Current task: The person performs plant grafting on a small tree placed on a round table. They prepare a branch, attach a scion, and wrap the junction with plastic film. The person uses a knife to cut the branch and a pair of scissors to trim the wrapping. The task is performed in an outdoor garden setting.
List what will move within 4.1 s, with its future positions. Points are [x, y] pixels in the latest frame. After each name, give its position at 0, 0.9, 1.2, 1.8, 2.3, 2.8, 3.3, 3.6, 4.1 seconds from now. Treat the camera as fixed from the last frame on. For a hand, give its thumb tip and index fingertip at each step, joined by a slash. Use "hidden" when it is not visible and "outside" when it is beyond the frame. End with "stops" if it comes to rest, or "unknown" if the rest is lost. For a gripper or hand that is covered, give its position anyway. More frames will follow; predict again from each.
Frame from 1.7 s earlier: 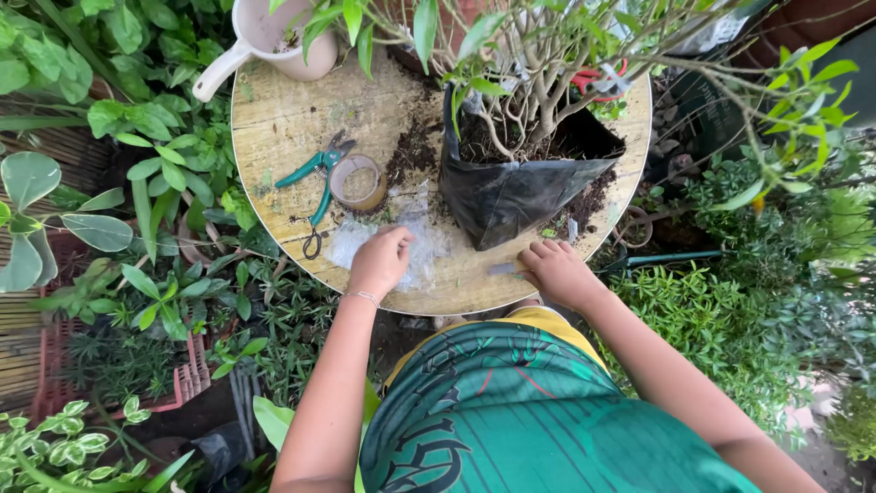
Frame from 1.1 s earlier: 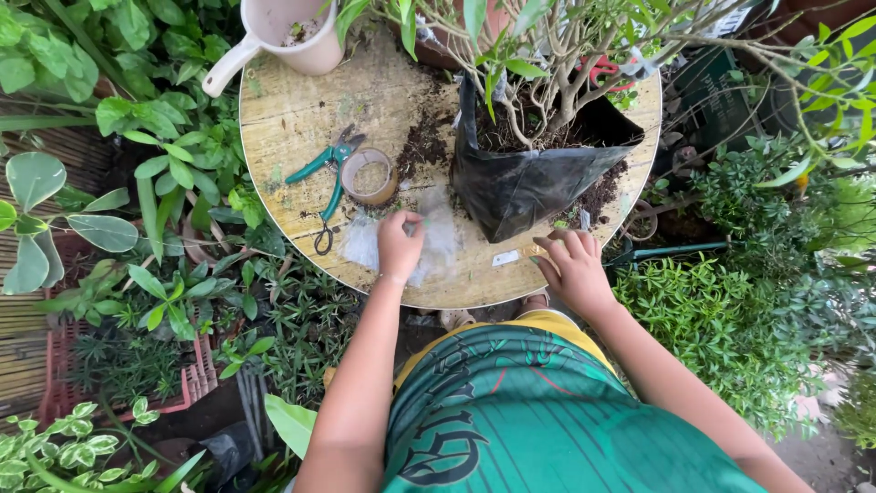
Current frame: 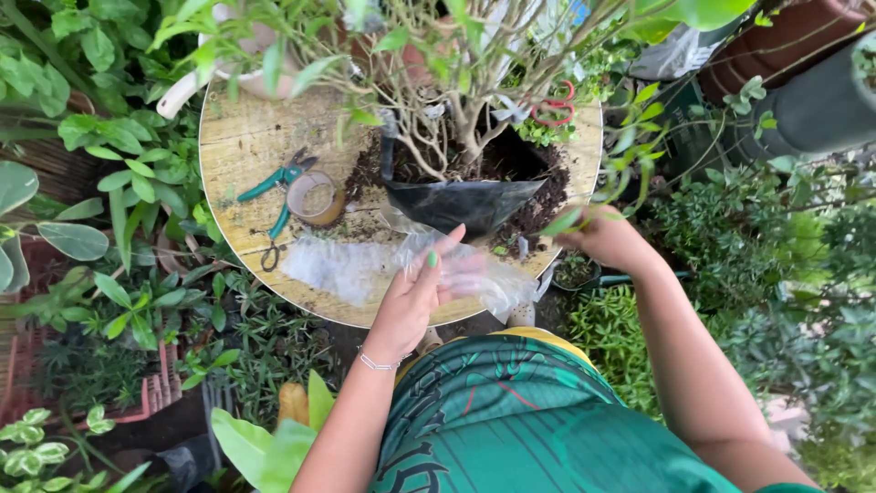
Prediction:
clear plastic film strip: [468, 273] [571, 239] [558, 225] [572, 192] [574, 187] [580, 178] [584, 181] [583, 185] [593, 202]
clump of dark soil: hidden [525, 174] [539, 167] [621, 185] [616, 182] [614, 174] [606, 175] [605, 182] [608, 196]
left hand: [434, 256]/[462, 233] [548, 239]/[570, 229] [539, 224]/[554, 212] [569, 190]/[588, 188] [587, 185]/[596, 184] [600, 180]/[598, 160] [611, 178]/[606, 158] [610, 185]/[605, 164] [605, 204]/[605, 184]
right hand: [555, 241]/[551, 231] [539, 176]/[521, 171] [548, 170]/[534, 161] [627, 189]/[608, 181] [650, 182]/[626, 171] [654, 188]/[637, 167] [651, 182]/[644, 169] [656, 188]/[645, 172] [654, 203]/[649, 184]

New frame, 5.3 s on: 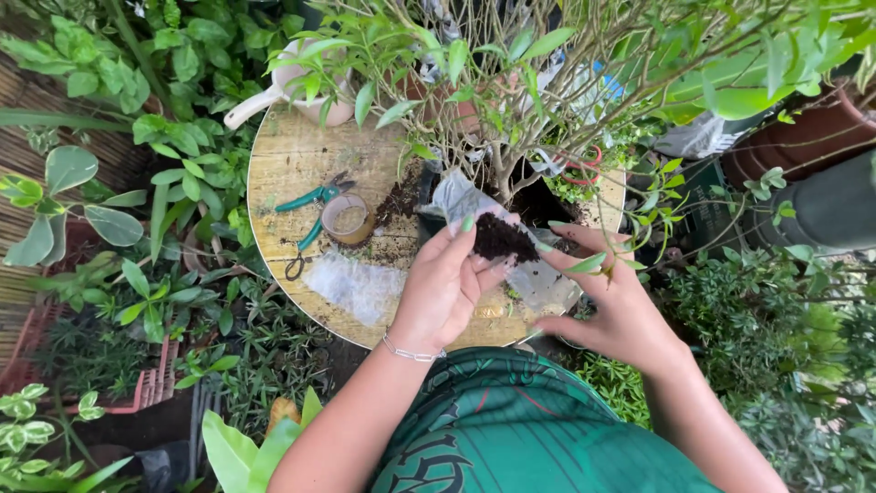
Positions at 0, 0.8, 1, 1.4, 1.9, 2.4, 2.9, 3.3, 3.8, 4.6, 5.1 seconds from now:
clear plastic film strip: [501, 241] [514, 184] [514, 174] [506, 161] [502, 155] [510, 144] [516, 128] [516, 124] [525, 153] [526, 179] [516, 190]
clump of dark soil: [502, 240] [515, 179] [507, 164] [498, 151] hidden hidden hidden hidden hidden hidden hidden
left hand: [468, 227]/[492, 212] [483, 154]/[510, 146] [469, 145]/[489, 128] [480, 143]/[483, 115] [494, 159]/[491, 133] [497, 151]/[498, 135] [497, 139]/[512, 112] [500, 139]/[510, 116] [496, 162]/[513, 140] [489, 173]/[526, 169] [506, 166]/[533, 142]
right hand: [540, 326]/[543, 253] [560, 219]/[558, 202] [556, 205]/[552, 190] [550, 187]/[543, 168] [542, 183]/[539, 168] [533, 183]/[540, 157] [534, 160]/[537, 139] [532, 154]/[536, 141] [541, 167]/[560, 138] [535, 187]/[556, 165] [533, 189]/[549, 196]

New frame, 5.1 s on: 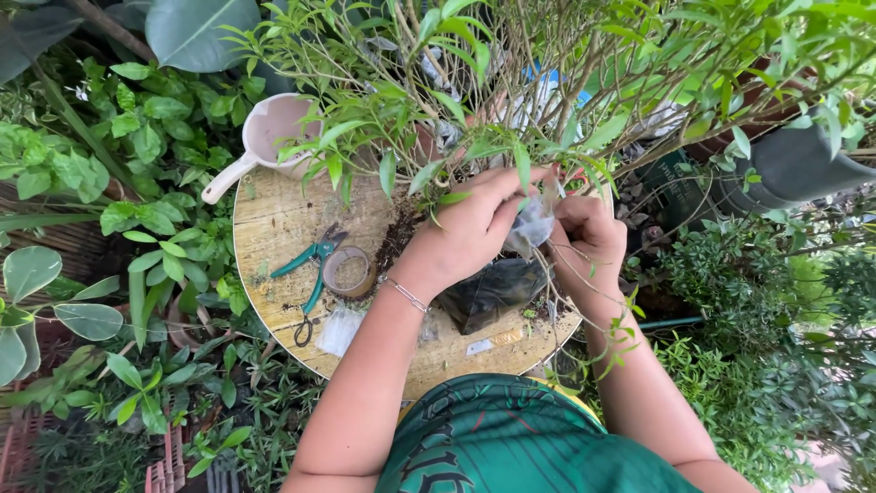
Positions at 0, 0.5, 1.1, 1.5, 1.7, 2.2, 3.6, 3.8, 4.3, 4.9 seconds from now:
clear plastic film strip: [532, 219] [534, 218] [522, 189] [540, 189] [546, 187] [551, 191] [544, 198] [551, 198] [547, 189] [546, 178]
left hand: [522, 201]/[545, 173] [518, 206]/[541, 191] [509, 181]/[506, 171] [512, 168]/[531, 175] [524, 182]/[537, 155] [531, 178]/[527, 171] [503, 200]/[519, 190] [533, 222]/[525, 192] [523, 193]/[512, 189] [525, 192]/[518, 186]
right hand: [544, 212]/[562, 216] [538, 217]/[574, 176] [544, 197]/[553, 188] [547, 189]/[560, 185] [548, 186]/[561, 182] [550, 203]/[569, 162] [591, 213]/[592, 210] [593, 218]/[592, 210] [585, 224]/[588, 214] [574, 183]/[582, 163]

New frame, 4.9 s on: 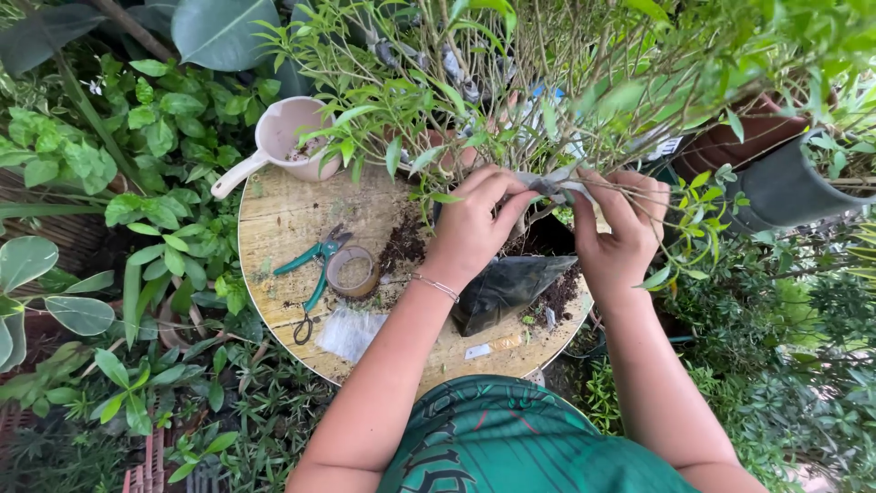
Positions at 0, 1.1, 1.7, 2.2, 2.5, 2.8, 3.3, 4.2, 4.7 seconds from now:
clear plastic film strip: [550, 186] [540, 207] [531, 204] [537, 210] [540, 213] [538, 211] [532, 211] [537, 209] [541, 209]
left hand: [530, 199]/[523, 193] [530, 204]/[515, 184] [522, 219]/[509, 220] [513, 221]/[512, 209] [512, 223]/[515, 205] [523, 231]/[523, 218] [514, 216]/[520, 219] [527, 224]/[540, 230] [531, 229]/[547, 223]
right hand: [577, 193]/[585, 173] [547, 236]/[551, 217] [539, 226]/[546, 221] [547, 229]/[547, 225] [559, 231]/[548, 224] [551, 231]/[542, 223] [549, 236]/[559, 229] [558, 235]/[556, 222] [530, 253]/[550, 232]

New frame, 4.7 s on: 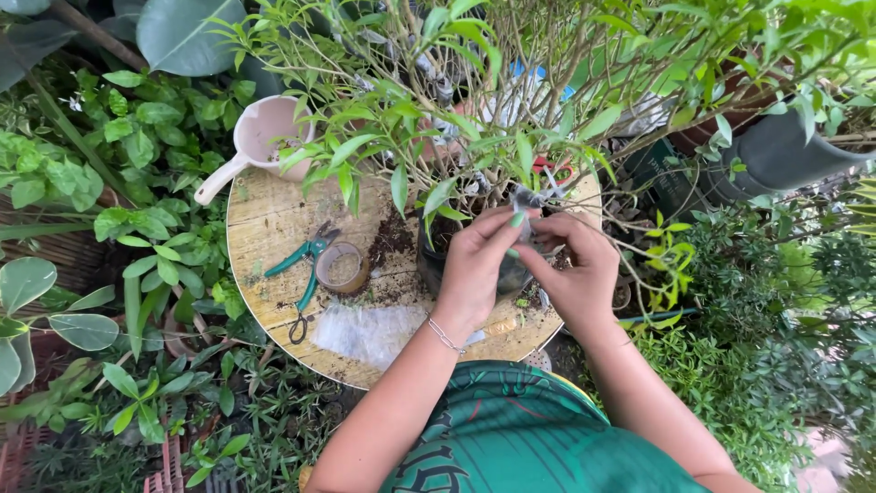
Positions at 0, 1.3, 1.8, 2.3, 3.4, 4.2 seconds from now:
left hand: [518, 223]/[534, 216] [522, 235]/[516, 231] [514, 233]/[517, 218] stops
right hand: [518, 248]/[537, 224] [546, 220]/[558, 210] [558, 227]/[554, 224] [554, 227]/[554, 216] [555, 228]/[557, 226] [536, 235]/[525, 228]

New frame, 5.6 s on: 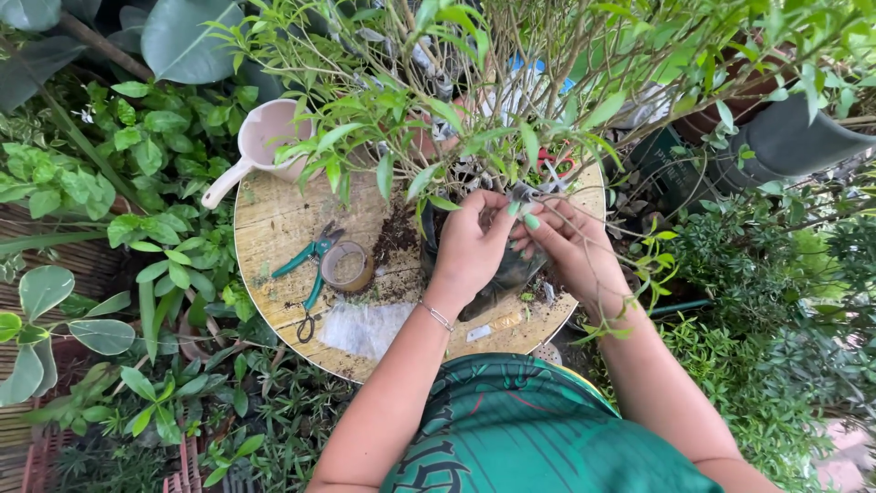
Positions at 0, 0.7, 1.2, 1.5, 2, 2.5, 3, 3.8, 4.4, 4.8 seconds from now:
left hand: [513, 210]/[509, 210] [523, 211]/[514, 213] [524, 214]/[517, 213] [522, 215]/[514, 215] [525, 214]/[515, 209] [521, 220]/[520, 204] [526, 219]/[523, 207] [534, 220]/[529, 201] [518, 213]/[515, 205] [514, 216]/[521, 203]
right hand: [532, 223]/[525, 212] [534, 217]/[540, 211] [532, 216]/[529, 209] [543, 214]/[534, 208] [544, 211]/[534, 199] [538, 210]/[529, 206] [539, 211]/[534, 205] [547, 204]/[538, 198] [542, 205]/[554, 192] [534, 220]/[540, 202]

